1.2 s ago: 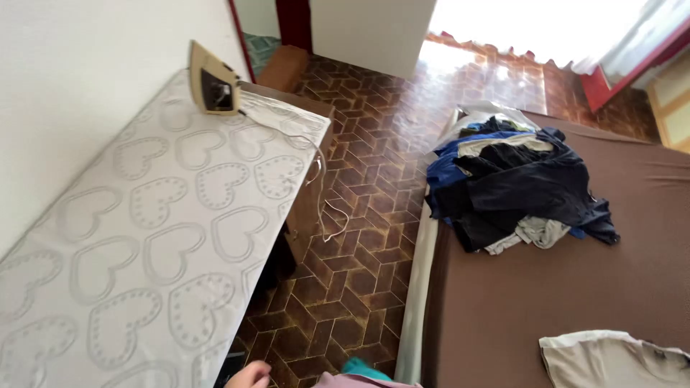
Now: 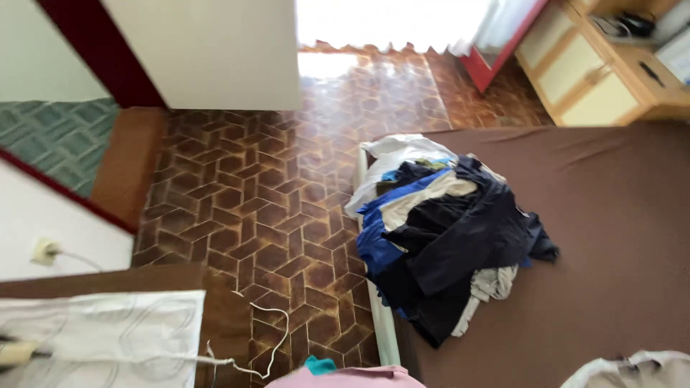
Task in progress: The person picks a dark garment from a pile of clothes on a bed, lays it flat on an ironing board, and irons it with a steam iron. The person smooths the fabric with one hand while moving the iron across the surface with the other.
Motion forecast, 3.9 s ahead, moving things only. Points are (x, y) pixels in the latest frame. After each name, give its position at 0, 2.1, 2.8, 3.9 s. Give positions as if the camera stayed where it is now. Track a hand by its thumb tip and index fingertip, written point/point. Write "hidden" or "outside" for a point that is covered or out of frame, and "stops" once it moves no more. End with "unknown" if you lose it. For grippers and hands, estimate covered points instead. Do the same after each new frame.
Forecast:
dark navy T-shirt: (480, 239) (494, 216) (439, 199) outside

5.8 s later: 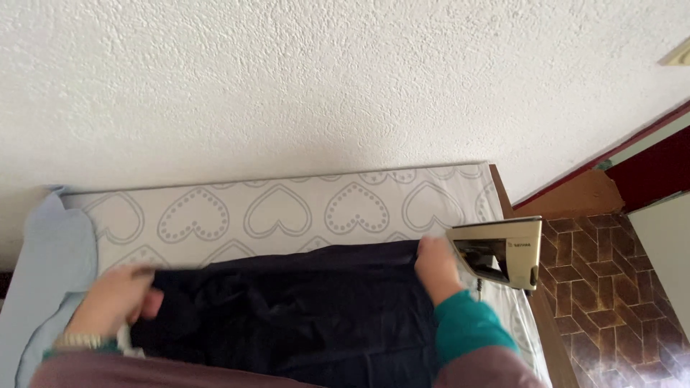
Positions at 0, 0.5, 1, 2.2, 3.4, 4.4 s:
dark navy T-shirt: (291, 315) (304, 244) (297, 252) (309, 294) (298, 298) (293, 309)
left hand: (147, 279)/(164, 277) (207, 181)/(191, 159) (224, 230)/(212, 196) (206, 387)/(212, 377) outside outside
right hand: (426, 254)/(423, 253) (414, 189)/(416, 190) (399, 232)/(392, 213) (469, 377)/(478, 381) outside outside

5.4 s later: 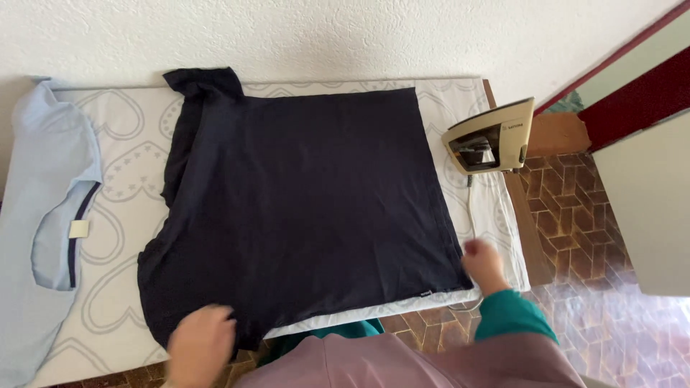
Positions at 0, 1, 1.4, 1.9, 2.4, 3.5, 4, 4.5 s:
beige steam iron: (492, 140) (456, 158) (390, 226) (419, 269) (428, 267) (365, 278) (339, 281) (322, 262)
left hand: (228, 327)/(226, 319) (351, 323)/(358, 312) (355, 327)/(356, 312) (338, 334)/(332, 313) (315, 333)/(321, 318) (256, 357)/(263, 337) (172, 317)/(155, 305) (158, 291)/(140, 294)
right hand: (465, 257)/(464, 249) (454, 152)/(465, 147) (391, 227)/(389, 212) (426, 279)/(420, 271) (428, 281)/(431, 265) (365, 284)/(356, 260) (341, 289)/(338, 276) (313, 268)/(319, 255)

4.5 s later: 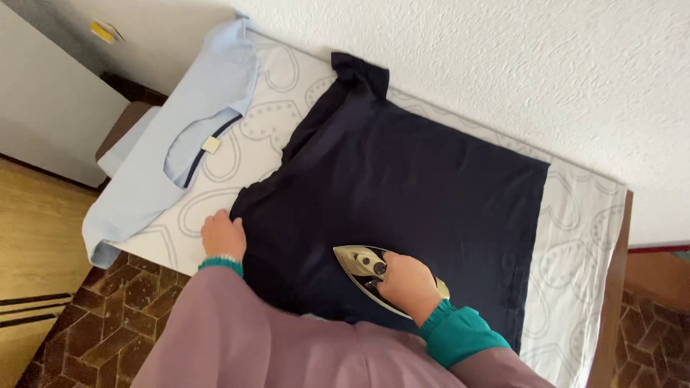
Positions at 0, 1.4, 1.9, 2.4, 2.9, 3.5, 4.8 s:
dark navy T-shirt: (394, 210) (379, 212) (385, 211) (384, 209) (379, 206) (371, 201) (393, 202)
beige steam iron: (386, 279) (291, 252) (275, 244) (275, 231) (263, 233) (269, 241) (332, 237)
left hand: (239, 223)/(225, 217) (241, 232)/(226, 221) (229, 258)/(221, 247) (228, 258)/(221, 251) (219, 258)/(213, 254) (212, 259)/(216, 232) (269, 142)/(270, 144)
right hand: (379, 281)/(389, 272) (289, 254)/(294, 248) (273, 246)/(277, 241) (275, 229)/(276, 220) (265, 236)/(262, 229) (270, 242)/(269, 239) (328, 241)/(339, 235)

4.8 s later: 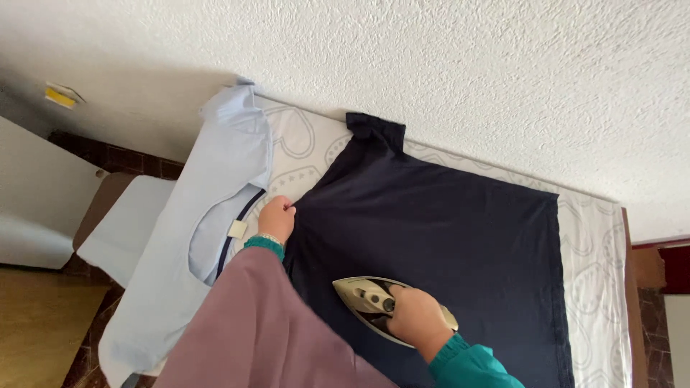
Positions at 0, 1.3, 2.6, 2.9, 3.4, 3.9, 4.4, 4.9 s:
dark navy T-shirt: (431, 253) (425, 250) (426, 261) (420, 266) stops
beige steam iron: (390, 309) (337, 284) (341, 333) (338, 300) (377, 352) (435, 334) (466, 335) (503, 380)
left hand: (290, 207)/(290, 208) (271, 257)/(271, 257) (268, 325)/(273, 319) (277, 336)/(277, 309) (306, 329)/(316, 306) (322, 337)/(322, 305) (326, 341)/(327, 307) (373, 367)/(372, 332)
right hand: (388, 315)/(396, 305) (339, 278)/(335, 267) (343, 333)/(342, 326) (340, 292)/(339, 287) (384, 358)/(384, 349) (447, 337)/(447, 322) (476, 337)/(478, 322) (515, 385)/(512, 368)

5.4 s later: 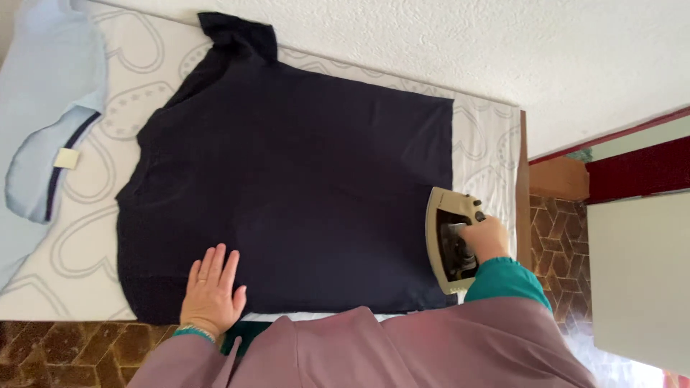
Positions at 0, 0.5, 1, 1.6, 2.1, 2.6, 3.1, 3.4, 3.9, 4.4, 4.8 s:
beige steam iron: (454, 239) (436, 294) (443, 246) (409, 230) (440, 203) (424, 210) (427, 200) (409, 190) (450, 163) (428, 172) (430, 173)
left hand: (243, 289)/(235, 254) (243, 288)/(237, 251) (241, 292)/(235, 253) (293, 232)/(304, 207) (325, 239)/(344, 215) (360, 169)/(370, 145) (375, 125)/(379, 101) (375, 118)/(380, 97) (372, 157)/(384, 136) (388, 133)/(396, 114) (405, 103)/(413, 95)
right hand: (460, 232)/(468, 238) (436, 307)/(444, 296) (448, 240)/(456, 237) (423, 229)/(426, 221) (451, 197)/(455, 200) (437, 213)/(439, 206) (442, 201)/(441, 198) (424, 193)/(425, 190) (461, 154)/(467, 161) (436, 166)/(444, 169) (435, 163)/(445, 167)

